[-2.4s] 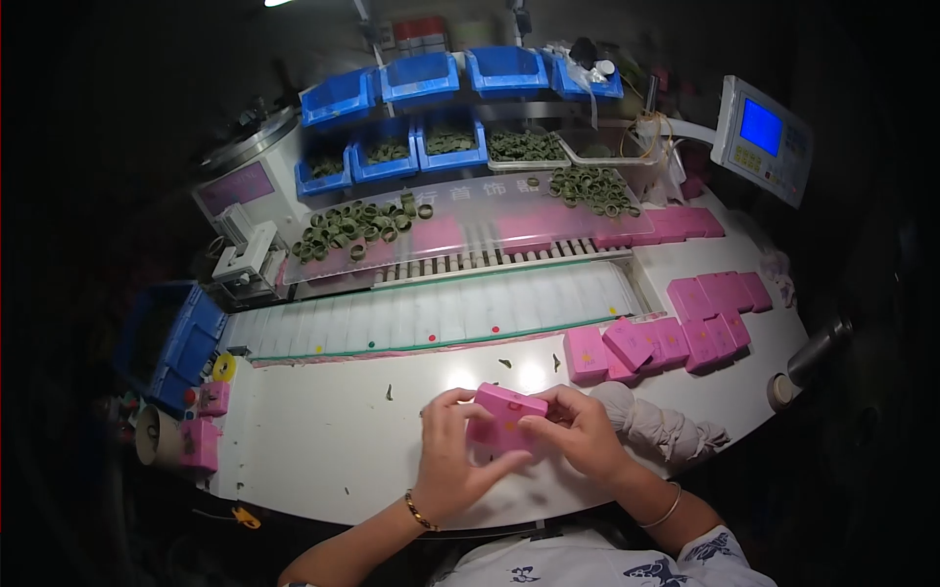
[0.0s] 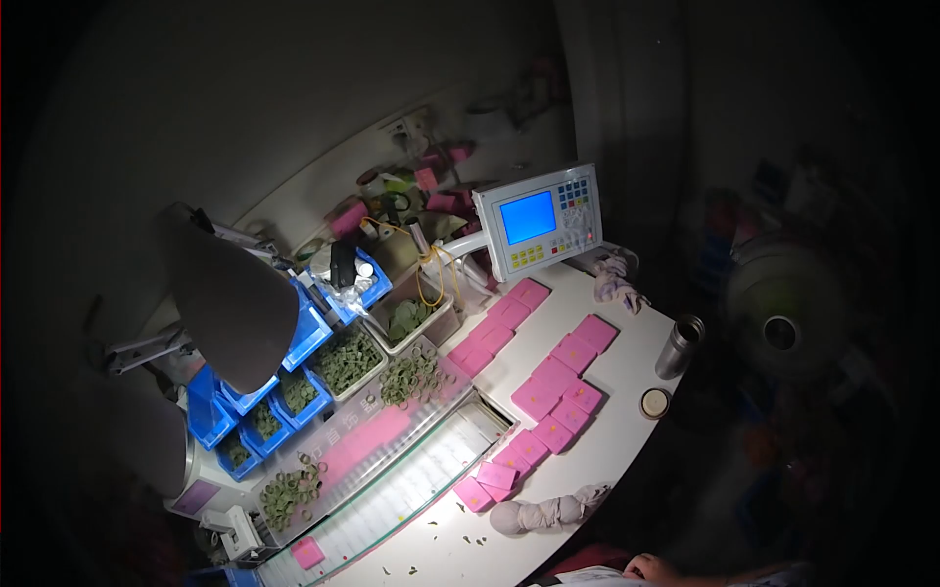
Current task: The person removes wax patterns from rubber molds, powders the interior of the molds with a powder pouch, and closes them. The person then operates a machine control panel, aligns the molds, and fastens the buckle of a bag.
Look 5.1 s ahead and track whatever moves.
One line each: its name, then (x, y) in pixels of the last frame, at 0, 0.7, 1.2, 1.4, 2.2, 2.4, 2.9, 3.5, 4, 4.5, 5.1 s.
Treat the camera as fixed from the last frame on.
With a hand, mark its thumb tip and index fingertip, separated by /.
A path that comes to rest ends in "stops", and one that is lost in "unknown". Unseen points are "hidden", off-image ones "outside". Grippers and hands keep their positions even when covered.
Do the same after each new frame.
black waist bag with buckle strap: hidden outside outside outside outside outside outside (478, 584) (480, 586) (482, 585) outside
right hand: (624, 575)/(630, 573) outside (619, 574)/(619, 560) (574, 562)/(569, 540) (503, 579)/(479, 573) (499, 582)/(479, 576) (500, 580)/(471, 574) (499, 573)/(477, 573) (493, 584)/(479, 578) outside/(482, 586) (490, 573)/(485, 572)

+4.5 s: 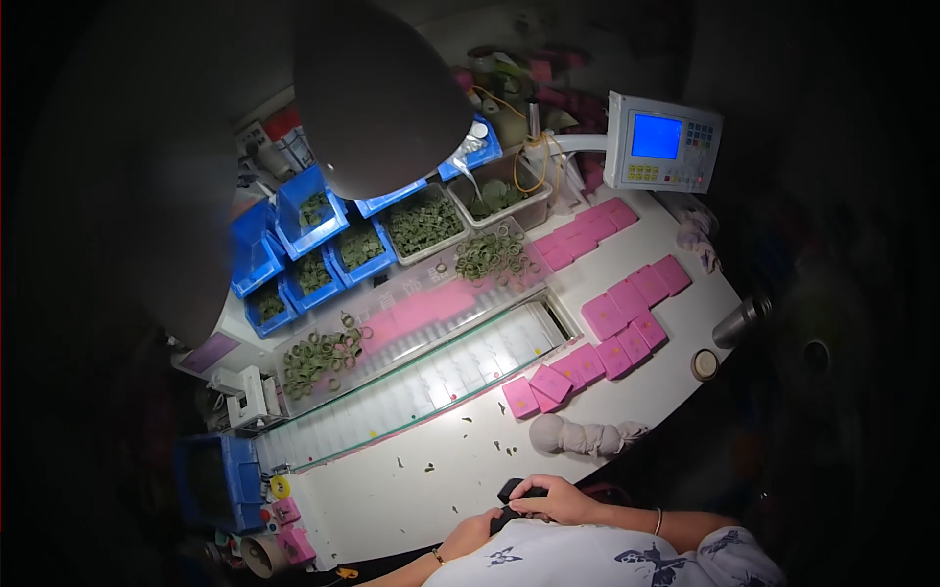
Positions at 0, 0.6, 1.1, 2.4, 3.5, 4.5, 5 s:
black waist bag with buckle strap: (514, 502) (504, 509) (501, 508) (490, 513) (497, 502) (539, 518) (571, 528)
left hand: (509, 530)/(502, 514) (495, 534)/(489, 514) (492, 542)/(486, 521) (496, 528)/(483, 509) (507, 521)/(501, 514) (426, 529)/(436, 532) (421, 529)/(431, 530)
right hand: (512, 507)/(512, 503) (522, 490)/(515, 487) (516, 491)/(506, 495) (516, 491)/(508, 493) (520, 478)/(509, 483) (882, 390)/(879, 377) unknown

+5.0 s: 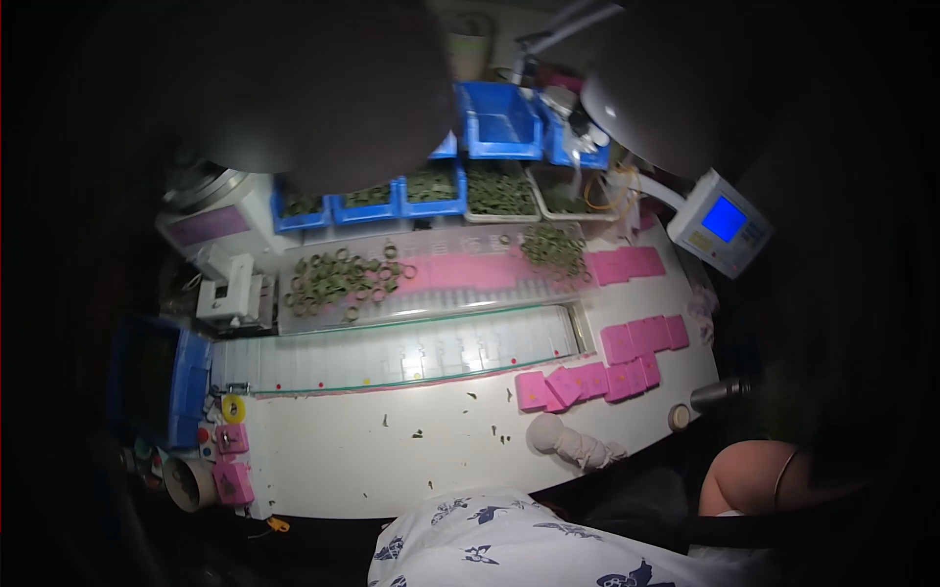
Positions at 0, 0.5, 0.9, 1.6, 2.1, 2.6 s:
black waist bag with buckle strap: (632, 514) (359, 504) (282, 484) (480, 445) (486, 438) (501, 435)
left hand: (397, 499)/(405, 503) (337, 518)/(349, 520) (298, 528)/(311, 529) (298, 510)/(309, 515) (304, 510)/(314, 517) (301, 524)/(310, 531)

